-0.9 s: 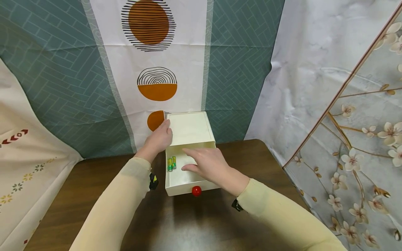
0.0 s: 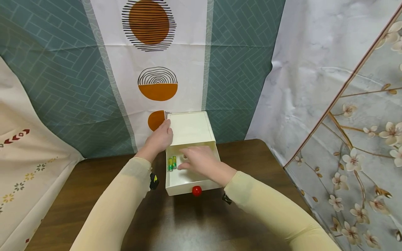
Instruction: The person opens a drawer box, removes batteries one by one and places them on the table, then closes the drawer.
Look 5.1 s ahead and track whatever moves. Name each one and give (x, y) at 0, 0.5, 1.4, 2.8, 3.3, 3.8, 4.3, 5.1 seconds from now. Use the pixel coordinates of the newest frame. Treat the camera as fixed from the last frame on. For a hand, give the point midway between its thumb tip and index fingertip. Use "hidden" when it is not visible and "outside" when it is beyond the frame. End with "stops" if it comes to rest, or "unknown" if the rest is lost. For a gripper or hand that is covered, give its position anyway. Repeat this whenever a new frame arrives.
green and yellow battery: (174, 162) (174, 162) (174, 162) (174, 163) (175, 163) (177, 161) (181, 161) (191, 156)
right hand: (176, 162) (176, 165) (175, 167) (174, 167) (176, 166) (176, 164) (180, 162) (189, 158)

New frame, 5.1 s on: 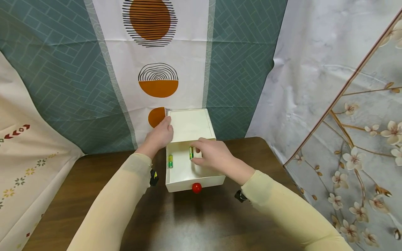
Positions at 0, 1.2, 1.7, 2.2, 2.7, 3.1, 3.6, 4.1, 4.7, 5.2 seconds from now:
green and yellow battery: (191, 153) (212, 145) (221, 143) (231, 144) (234, 146) (233, 147) (232, 148) (228, 150) (226, 153) (225, 155)
right hand: (190, 155) (211, 149) (221, 145) (230, 144) (233, 146) (232, 147) (231, 148) (227, 151) (225, 153) (224, 155)

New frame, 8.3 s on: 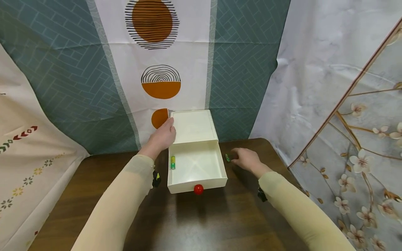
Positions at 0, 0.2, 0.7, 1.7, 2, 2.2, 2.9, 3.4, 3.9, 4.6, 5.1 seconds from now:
right hand: (230, 156) (230, 157) (228, 153) (227, 148) (226, 148) (225, 147) (220, 146) (213, 148) (207, 149) (197, 154) (190, 156)

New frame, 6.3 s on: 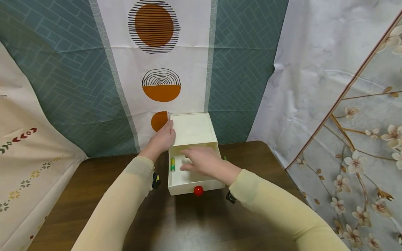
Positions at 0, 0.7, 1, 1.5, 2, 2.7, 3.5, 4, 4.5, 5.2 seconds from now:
green and yellow battery: (173, 165) (173, 165) (173, 165) (173, 165) (173, 165) (173, 165) (175, 164) (177, 162) (179, 163) (185, 160)

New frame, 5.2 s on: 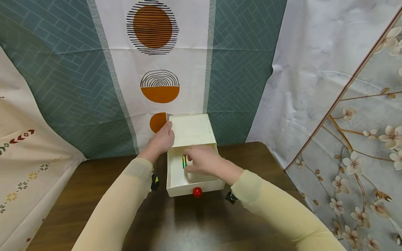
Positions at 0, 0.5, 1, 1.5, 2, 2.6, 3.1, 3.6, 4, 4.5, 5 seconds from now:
green and yellow battery: (184, 162) (192, 158) (199, 157) (207, 156) (218, 155) (229, 153) (234, 155) (237, 157) (239, 158) stops
right hand: (184, 165) (192, 162) (199, 160) (207, 160) (217, 158) (228, 156) (233, 158) (235, 160) (238, 160) stops

